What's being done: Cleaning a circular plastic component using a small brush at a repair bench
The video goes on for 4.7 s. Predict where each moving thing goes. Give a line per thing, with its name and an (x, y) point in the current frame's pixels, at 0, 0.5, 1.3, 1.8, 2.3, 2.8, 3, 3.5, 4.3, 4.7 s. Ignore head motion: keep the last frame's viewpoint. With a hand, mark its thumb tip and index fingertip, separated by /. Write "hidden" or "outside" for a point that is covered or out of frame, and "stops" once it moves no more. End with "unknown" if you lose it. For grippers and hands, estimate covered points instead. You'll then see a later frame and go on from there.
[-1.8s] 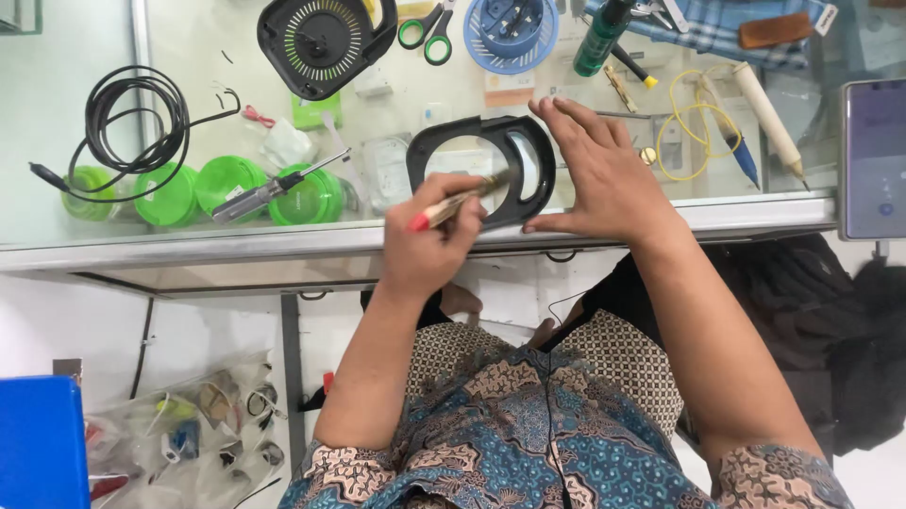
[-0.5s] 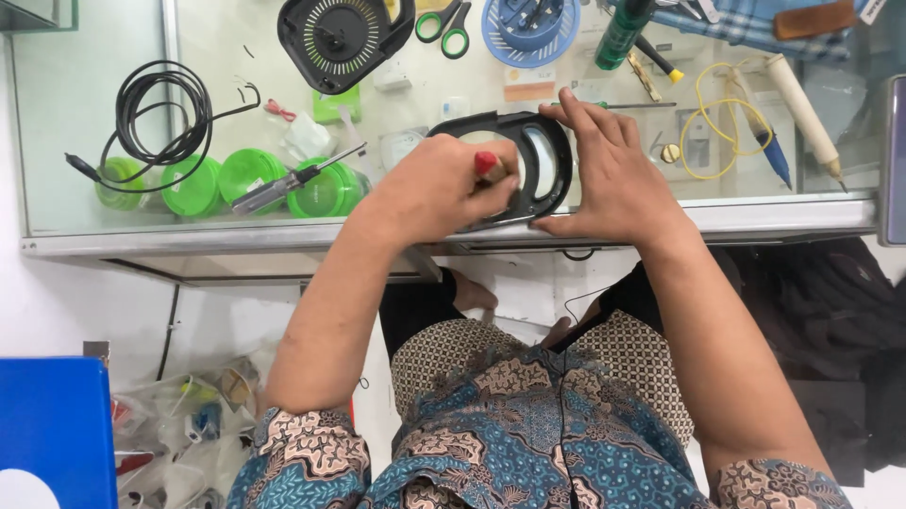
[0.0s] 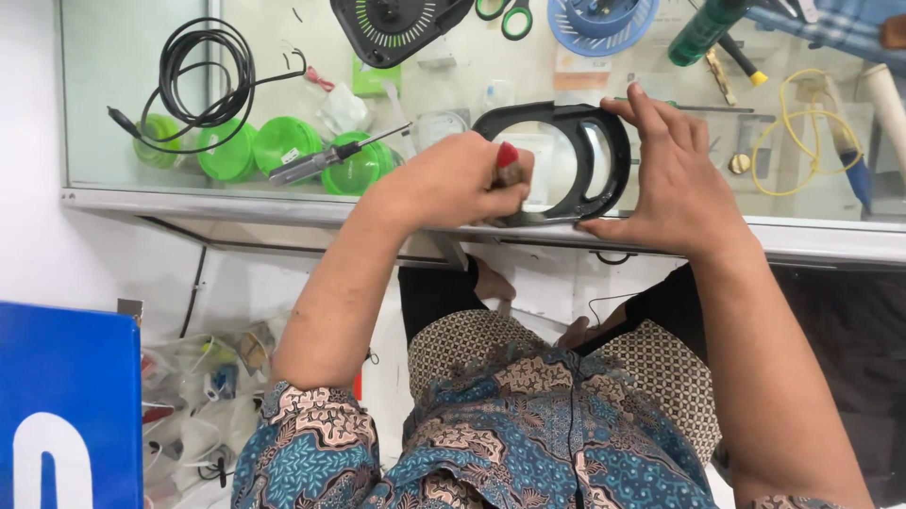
small worn brush with red tip: (507, 175) (528, 167) (529, 153) (614, 187) (595, 172) (606, 230) (614, 197) (597, 195) (501, 176) (502, 183)
left hand: (519, 195)/(501, 199) (549, 181)/(541, 187) (556, 146)/(538, 160) (643, 189)/(620, 183) (630, 176)/(605, 173) (609, 233)/(596, 217) (657, 199)/(615, 185) (632, 206)/(608, 190) (522, 212)/(517, 204) (526, 205)/(509, 210)
right hand: (583, 234)/(636, 88) (579, 230)/(637, 83) (579, 233)/(631, 89) (595, 213)/(644, 87) (591, 228)/(640, 86) (597, 224)/(640, 88) (586, 218)/(643, 86) (583, 216)/(642, 88) (586, 235)/(641, 88) (587, 235)/(638, 86)

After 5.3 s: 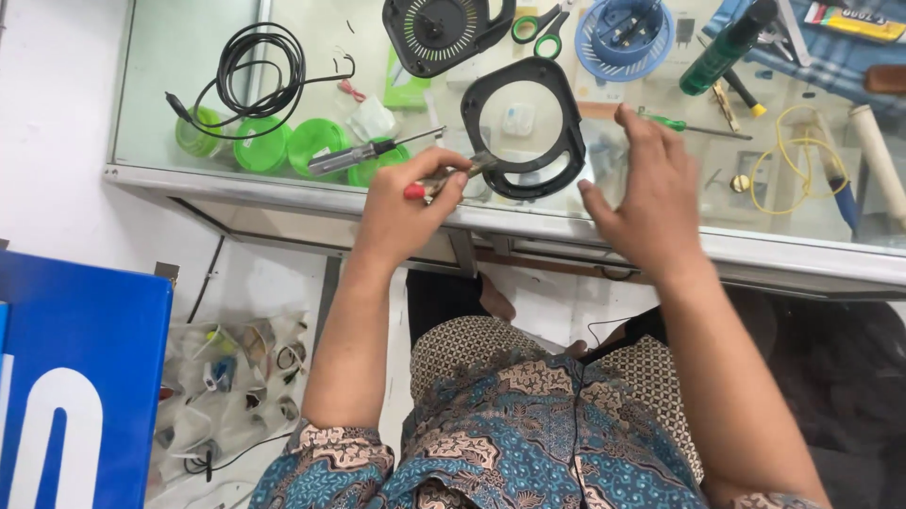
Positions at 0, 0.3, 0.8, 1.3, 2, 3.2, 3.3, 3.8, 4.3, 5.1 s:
black plastic ring frame: (524, 129) (507, 125) (557, 150) (577, 149) (569, 149) (570, 147) (567, 148) (564, 150) (553, 157) (556, 152)
small worn brush with red tip: (450, 175) (421, 191) (498, 136) (543, 145) (544, 127) (514, 152) (523, 175) (551, 163) (548, 114) (532, 116)
left hand: (464, 179)/(471, 167) (430, 191)/(432, 181) (527, 134)/(511, 139) (544, 162)/(532, 152) (554, 144)/(533, 143) (524, 152)/(507, 150) (535, 185)/(517, 176) (563, 177)/(546, 171) (551, 116)/(542, 117) (553, 102)/(535, 120)
right hand: (588, 188)/(627, 108) (490, 188)/(561, 87) (536, 220)/(603, 104) (544, 220)/(607, 106) (542, 216)/(611, 108) stops

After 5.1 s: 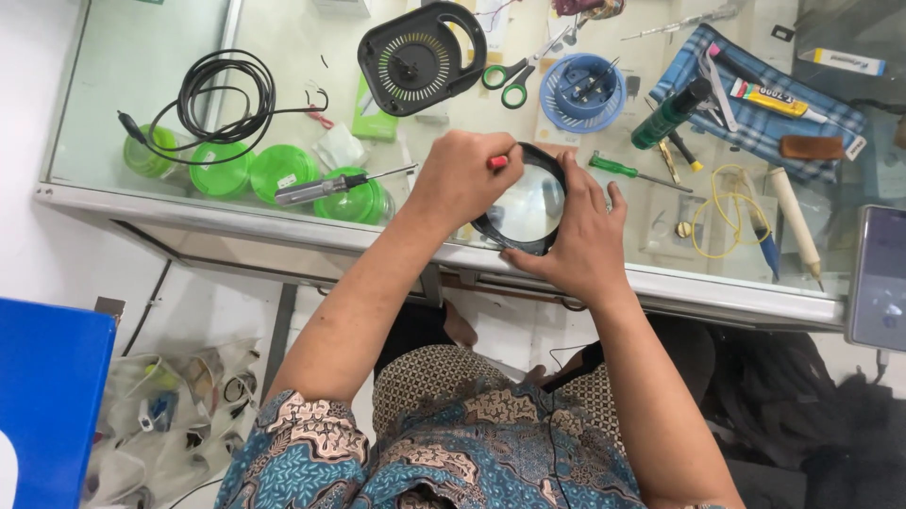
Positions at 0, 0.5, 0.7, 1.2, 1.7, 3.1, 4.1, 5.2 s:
black plastic ring frame: (521, 199) (525, 199) (527, 199) (536, 189) (541, 192) (540, 193) (540, 191) (548, 195)
small worn brush with red tip: (498, 163) (520, 185) (505, 172) (528, 170) (525, 169) (536, 151) (596, 168) (612, 163)
left hand: (517, 151)/(501, 166) (539, 176)/(537, 167) (520, 171)/(511, 158) (536, 179)/(528, 173) (542, 176)/(549, 177) (556, 154)/(540, 160) (597, 165)/(579, 179) (628, 158)/(593, 181)
right hand: (507, 254)/(572, 154) (508, 255)/(583, 152) (506, 256)/(589, 152) (518, 257)/(613, 166) (522, 258)/(620, 165) (523, 254)/(621, 165) (520, 251)/(651, 166) (539, 261)/(656, 179)

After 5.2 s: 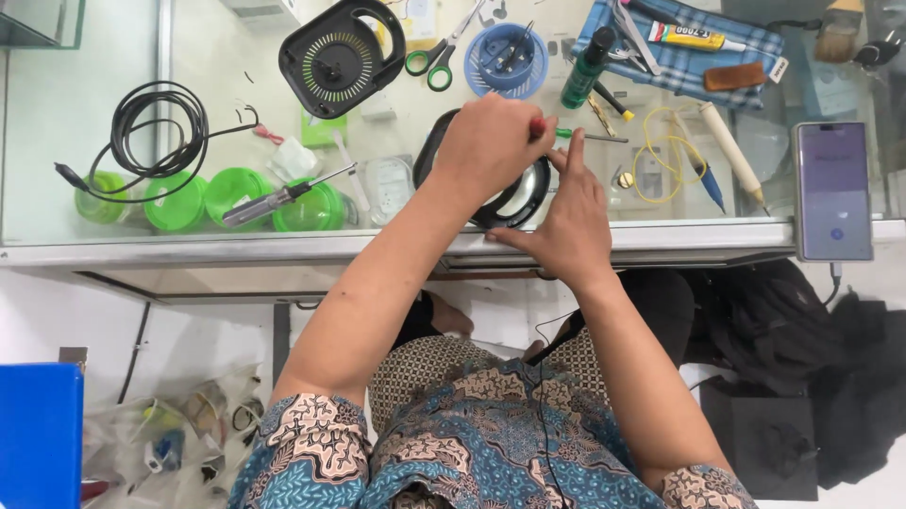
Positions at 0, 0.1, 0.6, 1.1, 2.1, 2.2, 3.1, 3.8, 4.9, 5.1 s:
black plastic ring frame: (484, 170) (484, 169) (490, 172) (488, 170) (485, 167) (486, 170) (489, 167) (480, 172) (508, 197) (496, 196)
small worn brush with red tip: (538, 127) (539, 120) (540, 145) (542, 151) (534, 171) (517, 183) (451, 172) (404, 153) (385, 145) (385, 145)
left hand: (551, 120)/(525, 148) (549, 120)/(517, 147) (562, 157)/(546, 163) (555, 162)/(534, 167) (545, 186)/(537, 188) (531, 199)/(524, 202) (452, 193)/(452, 197) (424, 176)/(429, 160) (465, 150)/(448, 100) (619, 179)/(625, 154)
right hand: (489, 236)/(583, 135) (489, 236)/(581, 136) (493, 240)/(598, 139) (493, 241)/(593, 137) (492, 240)/(589, 137) (492, 241)/(588, 136) (493, 237)/(583, 135) (495, 239)/(574, 140) (569, 168)/(559, 145) (565, 170)/(555, 149)

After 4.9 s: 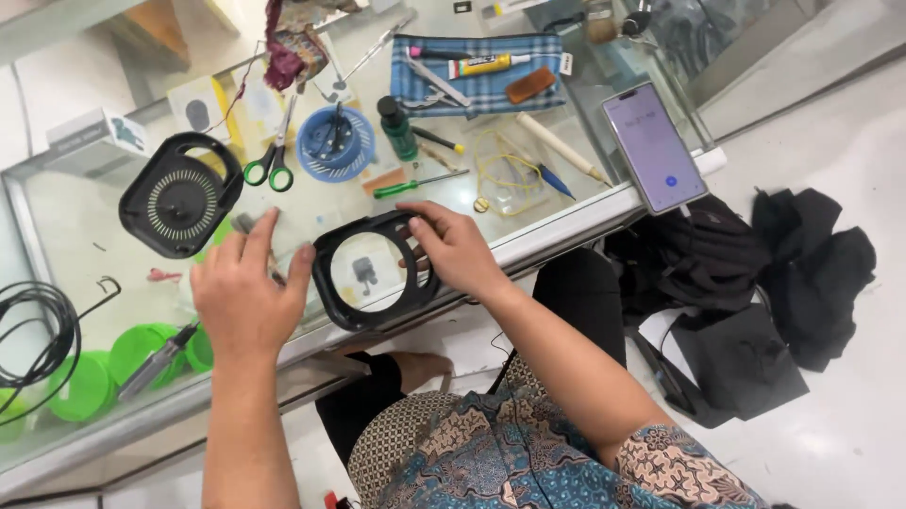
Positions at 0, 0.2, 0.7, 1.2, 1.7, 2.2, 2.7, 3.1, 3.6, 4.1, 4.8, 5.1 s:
black plastic ring frame: (377, 269) (364, 273) (358, 262) (367, 257) (395, 288) (350, 290) (372, 293) (374, 295) (373, 305) (361, 271) (374, 280) (387, 270)
wide wooden brush with red tip: (599, 14) (599, 14) outside outside (342, 268) (303, 331) (314, 312) (335, 329) (345, 337) (256, 353) (281, 263) (335, 305)
left hand: (311, 249)/(274, 213) (458, 216)/(452, 193) (558, 2)/outside outside (335, 261)/(358, 247) (300, 327)/(307, 306) (309, 291)/(321, 293) (343, 319)/(350, 331) (362, 342)/(361, 349) (287, 343)/(285, 332) (298, 267)/(292, 253) (351, 303)/(345, 279)
right hand: (417, 220)/(401, 204) (414, 223)/(399, 208) (457, 194)/(447, 187) (458, 192)/(452, 198) (429, 242)/(405, 221) (373, 241)/(357, 224) (387, 245)/(374, 234) (384, 247)/(372, 238) (384, 251)/(370, 244) (397, 230)/(386, 217) (420, 222)/(384, 221) (414, 219)/(386, 215)

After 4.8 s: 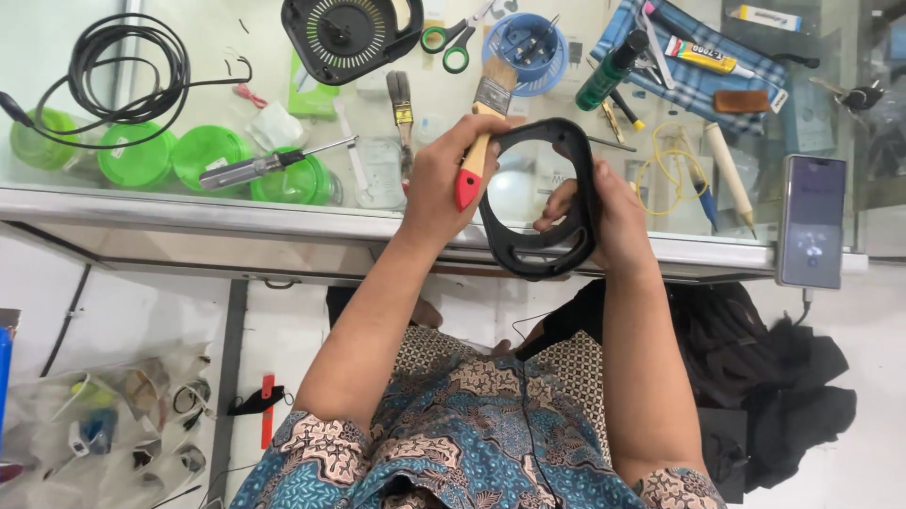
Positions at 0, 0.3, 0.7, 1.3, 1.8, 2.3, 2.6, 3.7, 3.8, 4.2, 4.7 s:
black plastic ring frame: (538, 198) (532, 197) (533, 206) (531, 212) (525, 210) (530, 203) stops
wide wooden brush with red tip: (484, 130) (521, 196) (541, 195) (538, 207) (519, 191) (481, 173) (482, 172) (513, 242) (516, 250) (514, 278) (499, 262)
left hand: (495, 143)/(506, 126) (546, 202)/(558, 177) (554, 204)/(562, 169) (555, 201)/(560, 174) (527, 183)/(533, 168) (493, 172)/(490, 164) (490, 169)/(493, 167) (528, 253)/(504, 259) (536, 253)/(539, 261) (540, 269)/(555, 259) (518, 263)/(507, 267)
right hand: (605, 170)/(564, 151) (594, 165)/(565, 147) (590, 166)/(559, 156) (592, 168)/(575, 160) (576, 174)/(546, 157) (592, 171)/(562, 153) (587, 168)/(560, 153) (593, 169)/(565, 151) stops

